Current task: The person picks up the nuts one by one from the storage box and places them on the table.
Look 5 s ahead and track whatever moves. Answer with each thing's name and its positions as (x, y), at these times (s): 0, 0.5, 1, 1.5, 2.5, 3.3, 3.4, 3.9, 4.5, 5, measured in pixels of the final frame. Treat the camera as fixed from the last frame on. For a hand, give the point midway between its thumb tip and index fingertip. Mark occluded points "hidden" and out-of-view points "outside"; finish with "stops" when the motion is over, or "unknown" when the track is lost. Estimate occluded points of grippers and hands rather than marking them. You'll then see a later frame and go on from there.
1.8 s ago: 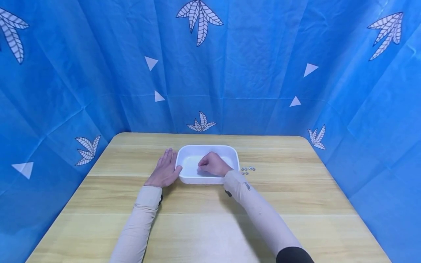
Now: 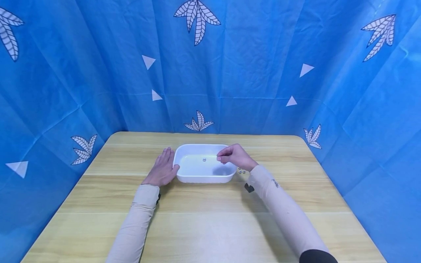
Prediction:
small silver metal nut: (218, 159) (227, 158) (239, 161) (246, 169) (248, 172) stops
right hand: (215, 158) (224, 158) (235, 159) (243, 169) (245, 173) (246, 172) (247, 168) (226, 152) (207, 158) (204, 163)

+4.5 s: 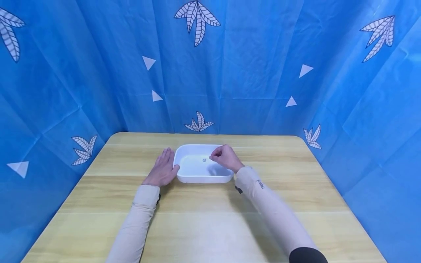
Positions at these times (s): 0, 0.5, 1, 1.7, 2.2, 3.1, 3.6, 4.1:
right hand: (208, 158) (204, 163) (202, 165) (199, 164) (202, 165) (203, 167) (202, 166) (201, 164)

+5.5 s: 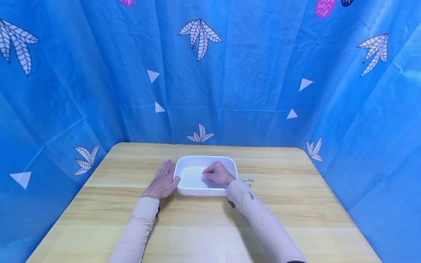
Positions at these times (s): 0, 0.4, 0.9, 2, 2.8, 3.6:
small silver metal nut: (203, 174) (203, 174) (204, 174) (218, 172) (237, 173) (252, 182)
right hand: (200, 176) (200, 174) (200, 174) (215, 171) (234, 172) (250, 182)

